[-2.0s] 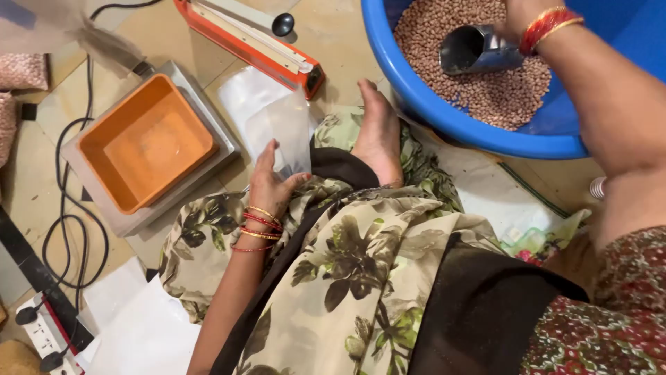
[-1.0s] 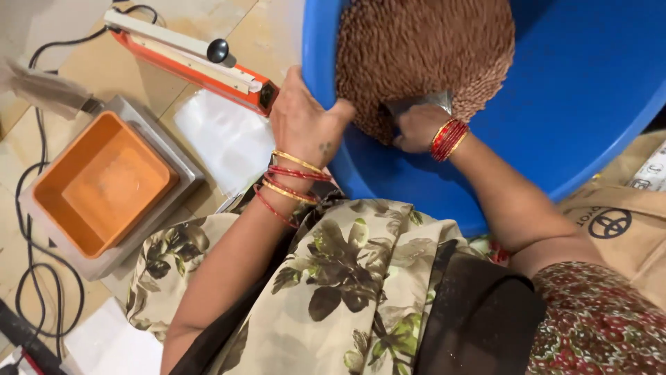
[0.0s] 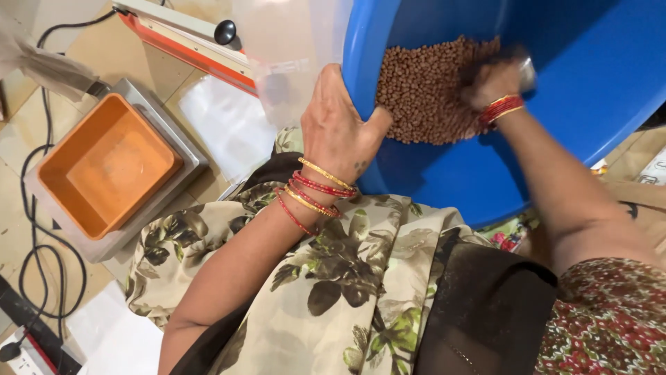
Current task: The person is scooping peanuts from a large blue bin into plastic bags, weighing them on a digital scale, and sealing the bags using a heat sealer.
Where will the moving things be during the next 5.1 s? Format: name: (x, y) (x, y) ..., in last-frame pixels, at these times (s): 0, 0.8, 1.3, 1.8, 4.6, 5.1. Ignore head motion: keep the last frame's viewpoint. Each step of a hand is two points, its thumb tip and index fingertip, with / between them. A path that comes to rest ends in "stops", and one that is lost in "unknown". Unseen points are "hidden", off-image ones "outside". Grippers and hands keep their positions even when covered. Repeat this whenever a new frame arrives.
large blue plastic bin: (505, 89) outside stops
steel mug with handle: (502, 73) (405, 21) outside outside hidden hidden
clear plastic bag for peanuts: (289, 57) (231, 32) (245, 41) (285, 17) (135, 141) (165, 118)
left hand: (377, 108)/(352, 84) (296, 58)/(283, 56) outside outside (49, 143)/outside (141, 137)/(80, 100)
right hand: (466, 90)/(483, 88) outside unknown

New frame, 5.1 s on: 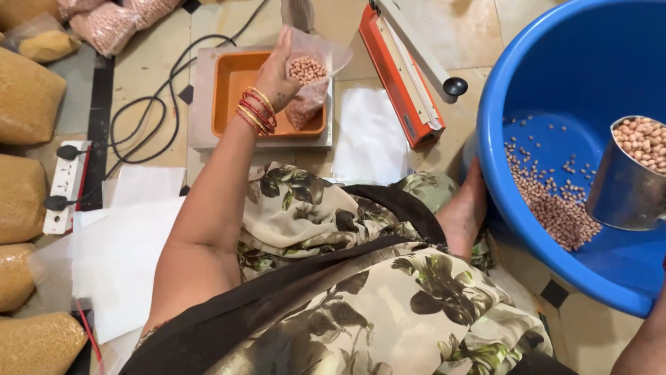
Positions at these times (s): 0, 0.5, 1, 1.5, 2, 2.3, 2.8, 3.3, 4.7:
steel mug with handle: hidden (639, 143) (321, 61) (350, 91) (379, 172) (361, 163) (354, 155) stops
clear plastic bag for peanuts: (309, 81) (292, 88) (279, 98) (276, 93) (290, 86) (290, 86) (290, 86) (290, 86) (295, 92)
left hand: (293, 80)/(289, 25) (302, 112)/(302, 115) (304, 122)/(301, 118) (297, 121)/(296, 97) (363, 205)/(354, 182) (354, 190)/(344, 179) (354, 179)/(346, 163) (354, 180)/(345, 168) (361, 178)/(353, 165)

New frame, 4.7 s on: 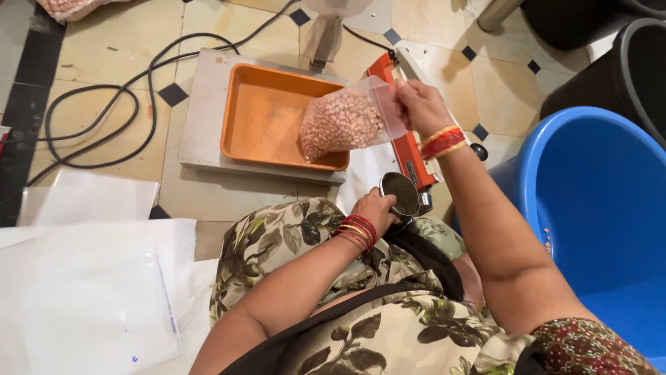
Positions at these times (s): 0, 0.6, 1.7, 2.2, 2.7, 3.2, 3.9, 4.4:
clear plastic bag for peanuts: (349, 120) (351, 118) (351, 118) (351, 118) (362, 123) (357, 120) stops
right hand: (397, 84)/(398, 99) (610, 177)/(590, 196) (514, 198)/(513, 203) (624, 139)/(607, 157) (422, 93)/(415, 92) (596, 221)/(620, 220) (414, 169)/(412, 165) (392, 166)/(391, 165)

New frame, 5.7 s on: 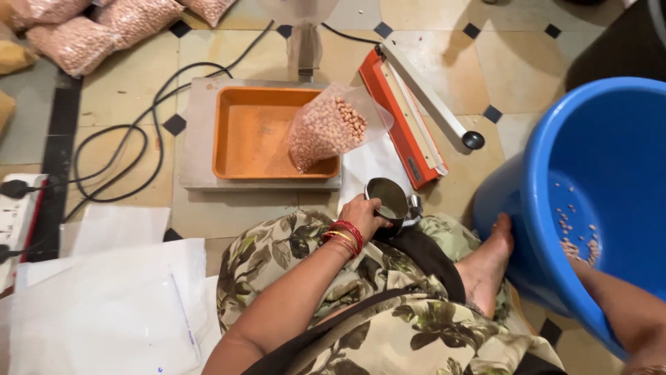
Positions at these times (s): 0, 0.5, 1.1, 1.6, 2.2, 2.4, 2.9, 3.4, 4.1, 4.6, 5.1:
steel mug with handle: (387, 202) (375, 206) (362, 223) (359, 226) (372, 228) (395, 239) outside outside (601, 216) (588, 229) (580, 233)
clear plastic bag for peanuts: (333, 125) (333, 125) (330, 133) (322, 134) (341, 118) stops
left hand: (388, 223)/(378, 207) (387, 226)/(377, 208) (389, 219)/(380, 203) (387, 223)/(378, 205) (387, 215)/(375, 202) (390, 218)/(377, 206) (409, 274)/(406, 261) (514, 300)/(533, 299) (372, 228)/(367, 212) (372, 231)/(363, 221) (365, 229)/(358, 221)
right hand: (540, 196)/(536, 195) (569, 197)/(571, 180) (372, 119)/(367, 106) (381, 125)/(366, 108) (588, 227)/(601, 220) (549, 237)/(567, 221) (448, 271)/(465, 235) (570, 319)/(592, 308) (539, 231)/(554, 233) (522, 247)/(533, 240) (529, 256)/(543, 249)

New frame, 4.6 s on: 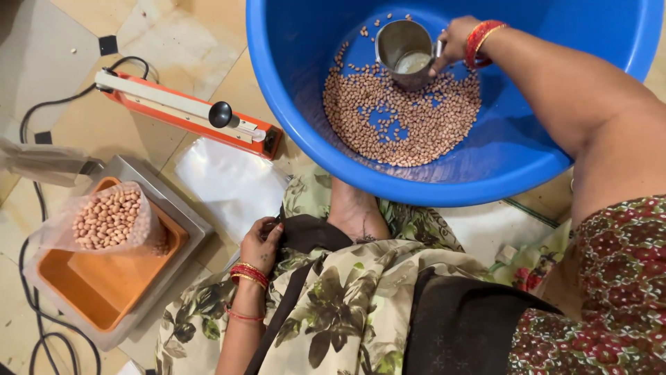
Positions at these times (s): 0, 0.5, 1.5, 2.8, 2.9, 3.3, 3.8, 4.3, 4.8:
steel mug with handle: (406, 54) (432, 40) hidden (414, 35) stops
left hand: (280, 225)/(273, 220) (278, 226)/(273, 221) (278, 228)/(273, 223) (269, 227)/(264, 222) (269, 227)/(264, 222) (269, 226)/(265, 222) (272, 227)/(269, 222) (282, 218)/(281, 215) (303, 219)/(299, 210)
right hand: (433, 78)/(443, 56) (460, 68)/(470, 44) unknown

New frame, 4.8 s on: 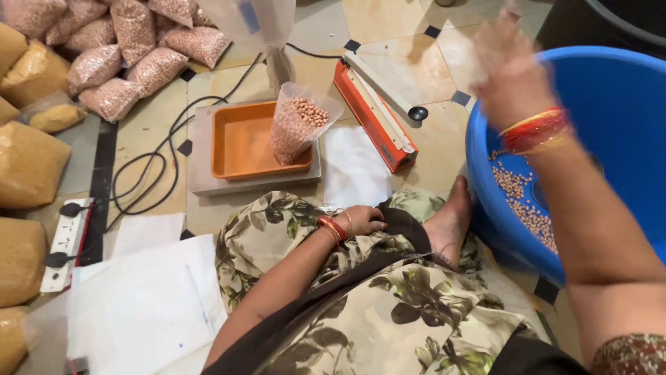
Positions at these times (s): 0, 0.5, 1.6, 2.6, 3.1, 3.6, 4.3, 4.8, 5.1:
large blue plastic bin: (583, 161) (583, 161) (583, 161) (577, 180) (595, 204) (533, 177) stops
clear plastic bag for peanuts: (300, 123) (300, 123) (300, 123) (300, 123) (300, 123) (300, 123) (304, 79) (365, 131) (362, 118)
left hand: (385, 230)/(380, 223) (392, 224)/(367, 233) (401, 239)/(369, 234) (410, 244)/(381, 236) (409, 242)/(389, 235) (382, 211)/(379, 207) (309, 95)/(296, 101) (359, 106)/(343, 114) (343, 120)/(333, 123)
right hand: (506, 72)/(503, 42) (414, 217)/(416, 212) (451, 252)/(453, 248) (526, 283)/(557, 265) (473, 237)/(498, 214) (347, 175)/(348, 172) (355, 172)/(357, 170) (382, 113)/(365, 118) (388, 111)/(386, 116)

